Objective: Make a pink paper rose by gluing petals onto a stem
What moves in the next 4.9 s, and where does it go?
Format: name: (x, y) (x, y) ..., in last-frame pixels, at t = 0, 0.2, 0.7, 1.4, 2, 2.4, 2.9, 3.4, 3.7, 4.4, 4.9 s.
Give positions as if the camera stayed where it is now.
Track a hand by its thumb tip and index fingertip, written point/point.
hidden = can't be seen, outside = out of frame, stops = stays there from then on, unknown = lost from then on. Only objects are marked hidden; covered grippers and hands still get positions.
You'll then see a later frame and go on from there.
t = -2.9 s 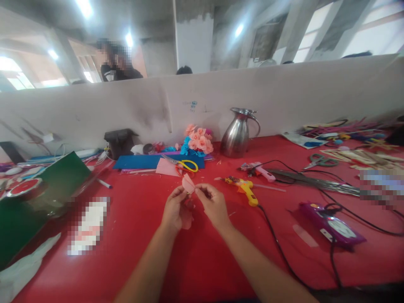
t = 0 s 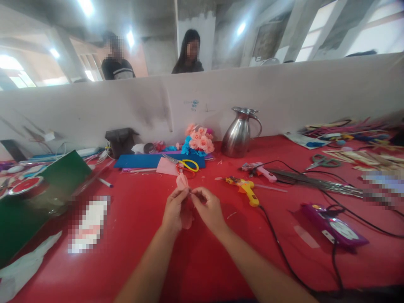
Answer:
yellow hot glue gun: (247, 189) (247, 189) (247, 189) (245, 189) (225, 173) (216, 184) (217, 188) (218, 188) (219, 188) (219, 189) (230, 180)
pink paper rosebud on stem: (182, 183) (186, 183) (193, 184) (201, 204) (200, 200) (200, 201) (201, 203) (201, 203) (201, 202) (201, 202) (200, 193)
left hand: (190, 189)/(188, 190) (191, 189)/(188, 192) (193, 192)/(192, 194) (192, 204)/(193, 209) (191, 200)/(192, 202) (190, 201)/(193, 204) (190, 201)/(194, 203) (190, 201)/(194, 204) (190, 201)/(193, 204) (190, 201)/(194, 203) (191, 194)/(192, 196)
right hand: (194, 194)/(192, 194) (196, 192)/(196, 191) (195, 191)/(194, 190) (246, 196)/(248, 191) (228, 187)/(226, 178) (219, 195)/(214, 183) (218, 197)/(215, 192) (219, 196)/(219, 194) (219, 195)/(219, 193) (219, 196)/(221, 196) (231, 183)/(235, 188)

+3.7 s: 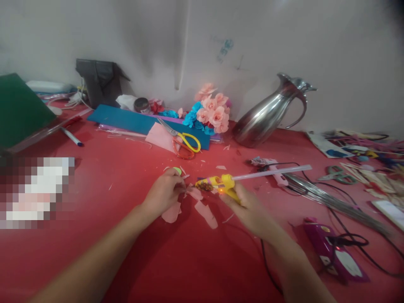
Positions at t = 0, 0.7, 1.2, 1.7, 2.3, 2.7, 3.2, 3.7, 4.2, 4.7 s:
yellow hot glue gun: (225, 185) (224, 186) (238, 174) (248, 185) stops
pink paper rosebud on stem: (194, 193) (195, 193) (197, 183) (194, 160) (192, 168) (199, 167) (192, 168) (194, 169) (189, 170) (184, 172)
left hand: (181, 188)/(184, 193) (181, 187)/(185, 192) (186, 181)/(185, 184) (193, 172)/(186, 172) (196, 182)/(186, 180) (197, 185)/(189, 178) (195, 183)/(188, 179) (196, 184)/(187, 180) (190, 186)/(186, 180) (192, 182)/(187, 176)
right hand: (222, 193)/(220, 188) (221, 195)/(222, 193) (238, 178)/(239, 183) (211, 177)/(204, 176) (194, 178)/(193, 175) (197, 181)/(198, 179) (198, 180)/(196, 183) (201, 180)/(199, 183) (199, 180)/(198, 182) (194, 180)/(194, 183)

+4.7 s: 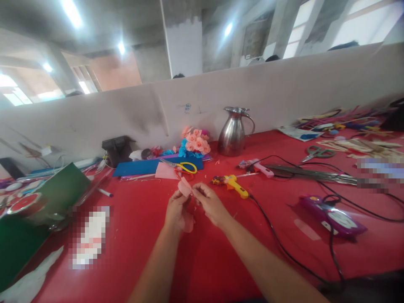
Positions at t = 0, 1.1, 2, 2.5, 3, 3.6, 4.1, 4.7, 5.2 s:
left hand: (191, 192)/(189, 190) (176, 184)/(184, 185) (186, 189)/(186, 188) (190, 191)/(182, 185) (191, 191)/(183, 185) (192, 192)/(182, 182) (192, 191)/(181, 182) (189, 191)/(183, 185) (189, 191)/(184, 185)

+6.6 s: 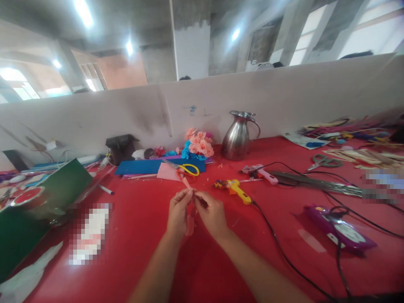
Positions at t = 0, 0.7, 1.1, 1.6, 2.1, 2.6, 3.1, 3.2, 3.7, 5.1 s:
pink paper rosebud on stem: (187, 184) (188, 184) (190, 184) (187, 186) (188, 188) (189, 187) (190, 186) (190, 186) (189, 186) (194, 190)

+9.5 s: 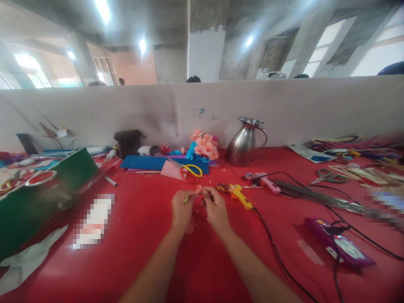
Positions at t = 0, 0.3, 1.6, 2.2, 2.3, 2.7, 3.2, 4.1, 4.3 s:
pink paper rosebud on stem: (199, 191) (197, 189) (171, 191) (174, 197) (176, 200) (176, 201) (176, 203) (174, 198) (170, 197)
left hand: (196, 194)/(199, 193) (194, 194)/(196, 193) (180, 196)/(178, 199) (185, 201)/(185, 202) (186, 203)/(187, 204) (187, 210)/(188, 203) (187, 217)/(189, 209) (188, 205)/(188, 204) (187, 201)/(186, 205)
right hand: (204, 190)/(200, 193) (201, 193)/(200, 192) (195, 220)/(189, 224) (189, 208)/(190, 212) (188, 207)/(189, 212) (190, 210)/(192, 211) (190, 208)/(193, 211) (191, 201)/(193, 205) (192, 198)/(192, 204)

